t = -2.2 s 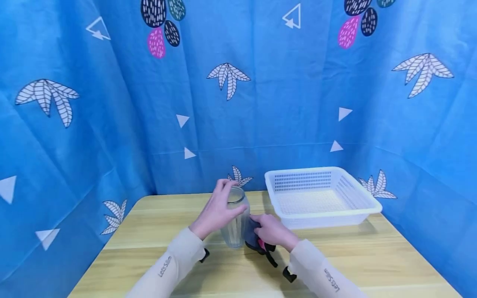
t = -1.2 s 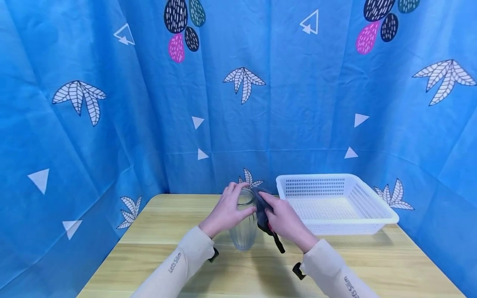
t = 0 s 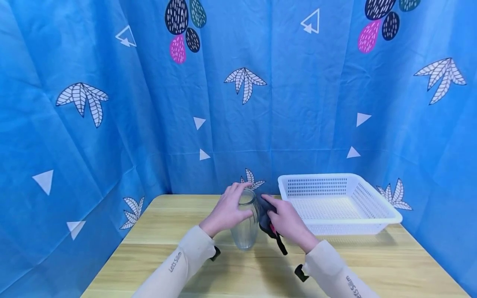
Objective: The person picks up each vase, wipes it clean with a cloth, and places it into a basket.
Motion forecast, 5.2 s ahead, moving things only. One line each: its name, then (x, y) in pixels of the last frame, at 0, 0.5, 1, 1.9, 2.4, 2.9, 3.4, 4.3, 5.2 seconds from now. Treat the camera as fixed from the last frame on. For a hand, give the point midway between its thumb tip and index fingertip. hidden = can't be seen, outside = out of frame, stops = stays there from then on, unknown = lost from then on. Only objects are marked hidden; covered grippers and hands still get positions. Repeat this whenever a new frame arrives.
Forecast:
dark gray and pink cloth: (267, 217) (265, 227) (265, 238) (266, 223) (265, 238) (265, 221) (264, 219) (265, 225) (263, 238)
right hand: (261, 204) (259, 212) (260, 224) (259, 209) (259, 225) (261, 207) (258, 206) (259, 211) (258, 226)

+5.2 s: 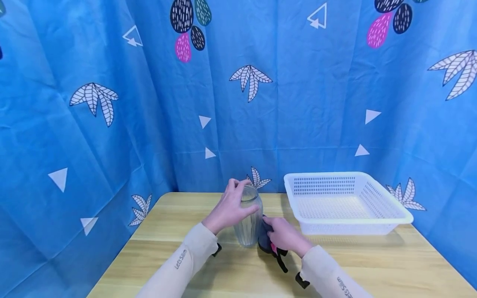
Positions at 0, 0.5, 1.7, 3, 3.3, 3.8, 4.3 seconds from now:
dark gray and pink cloth: (268, 237) (270, 229) (270, 232) (270, 233) (271, 214) (269, 218) (270, 237)
right hand: (262, 224) (265, 215) (264, 216) (264, 218) (265, 201) (264, 206) (264, 225)

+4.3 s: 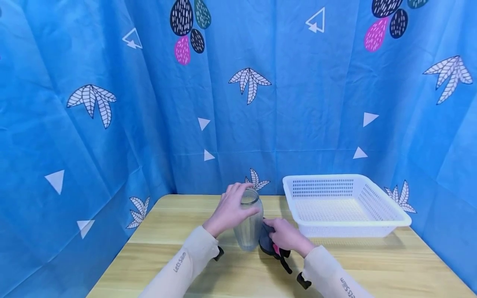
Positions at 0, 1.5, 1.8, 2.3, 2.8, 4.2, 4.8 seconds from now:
dark gray and pink cloth: (269, 240) (266, 239) (268, 231) (265, 210) (266, 240) (265, 240) (267, 218)
right hand: (264, 227) (261, 227) (262, 217) (259, 198) (260, 224) (260, 225) (263, 204)

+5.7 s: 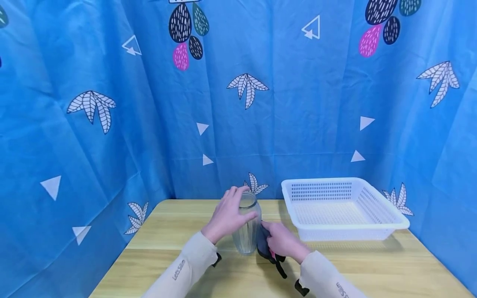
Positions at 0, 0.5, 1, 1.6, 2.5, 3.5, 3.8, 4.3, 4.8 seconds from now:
dark gray and pink cloth: (266, 243) (268, 236) (264, 214) (266, 242) (264, 213) (267, 230) (263, 212) (262, 236) (265, 234)
right hand: (261, 228) (264, 221) (259, 202) (260, 230) (259, 202) (261, 216) (259, 200) (257, 220) (260, 223)

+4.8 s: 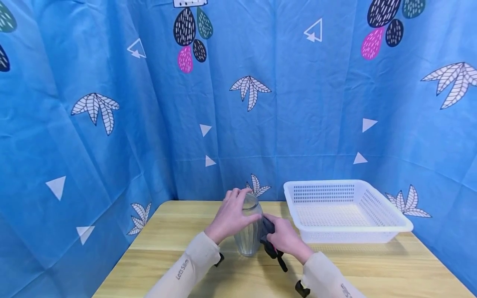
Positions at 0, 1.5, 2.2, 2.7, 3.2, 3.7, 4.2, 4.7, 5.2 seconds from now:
dark gray and pink cloth: (268, 236) (272, 227) (270, 230) (271, 237) (269, 214) (270, 243) (270, 229) (269, 217) (270, 242)
right hand: (263, 225) (266, 217) (264, 220) (264, 226) (264, 206) (264, 231) (265, 218) (263, 209) (263, 232)

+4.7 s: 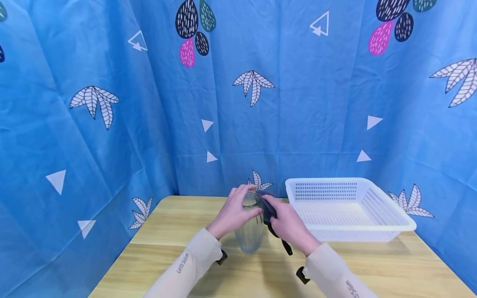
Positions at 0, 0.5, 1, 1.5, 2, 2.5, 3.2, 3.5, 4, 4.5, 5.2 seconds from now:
dark gray and pink cloth: (270, 214) (270, 239) (271, 212) (268, 233) (267, 239) (274, 241) stops
left hand: (257, 199) (255, 199) (254, 200) (254, 199) (255, 200) (255, 200) (255, 201) (255, 201) (255, 201) (243, 207) (243, 206)
right hand: (264, 207) (263, 229) (264, 206) (262, 221) (263, 226) (291, 207) (363, 195) (381, 205) (391, 205) stops

